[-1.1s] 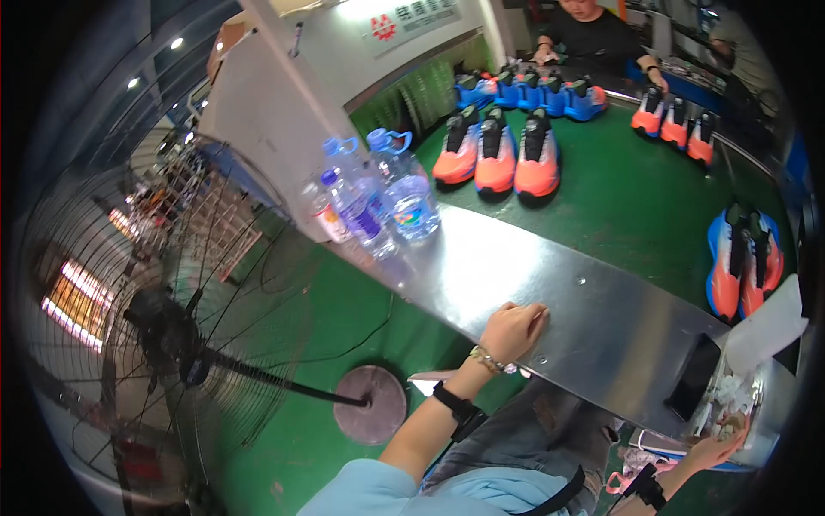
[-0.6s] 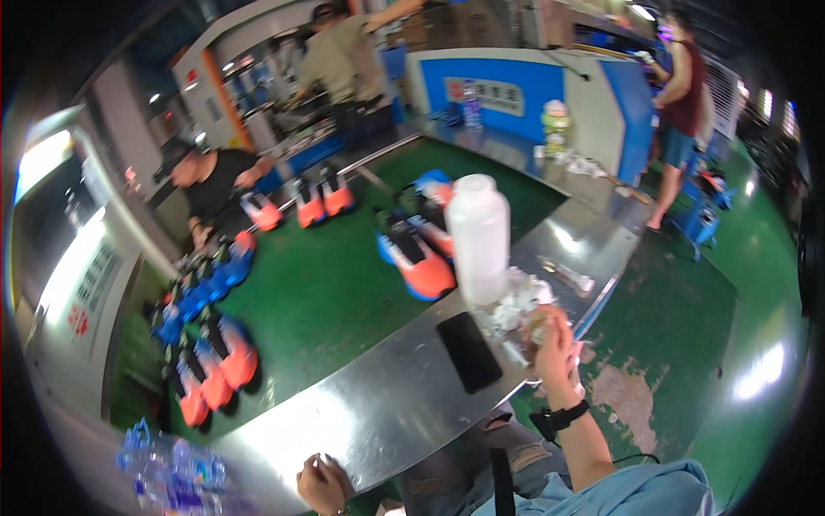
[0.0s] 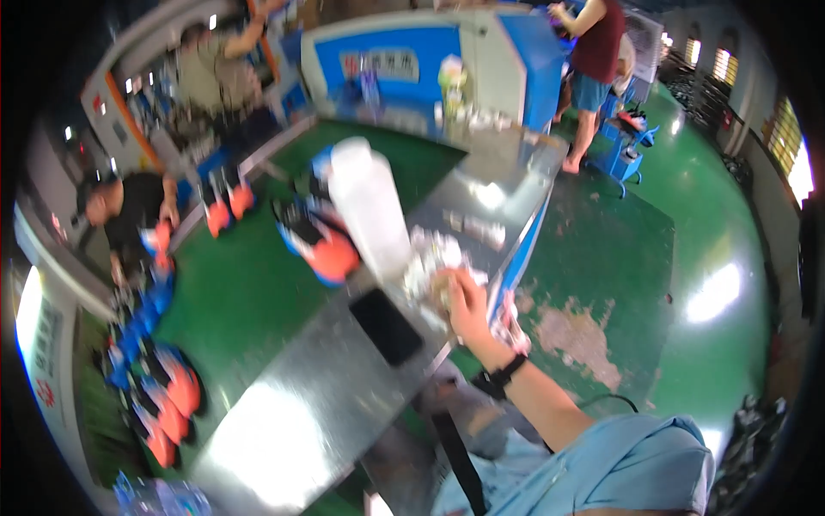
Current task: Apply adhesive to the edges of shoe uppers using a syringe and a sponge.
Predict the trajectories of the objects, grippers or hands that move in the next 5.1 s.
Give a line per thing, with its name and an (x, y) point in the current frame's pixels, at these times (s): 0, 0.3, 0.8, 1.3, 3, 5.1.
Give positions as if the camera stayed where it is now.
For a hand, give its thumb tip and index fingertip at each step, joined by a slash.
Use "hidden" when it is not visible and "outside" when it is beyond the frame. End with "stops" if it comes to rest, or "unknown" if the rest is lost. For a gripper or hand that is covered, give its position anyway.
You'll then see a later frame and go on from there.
small yellowish sponge: (442, 290) (452, 282) hidden hidden (449, 267) (439, 285)
left hand: outside outside/(463, 500) outside/(474, 503) outside/(482, 504) (439, 504)/(419, 496) unknown
right hand: (450, 281)/(440, 276) (461, 261)/(448, 261) (458, 253)/(445, 246) (453, 252)/(440, 246) (454, 256)/(442, 247) (446, 275)/(434, 264)

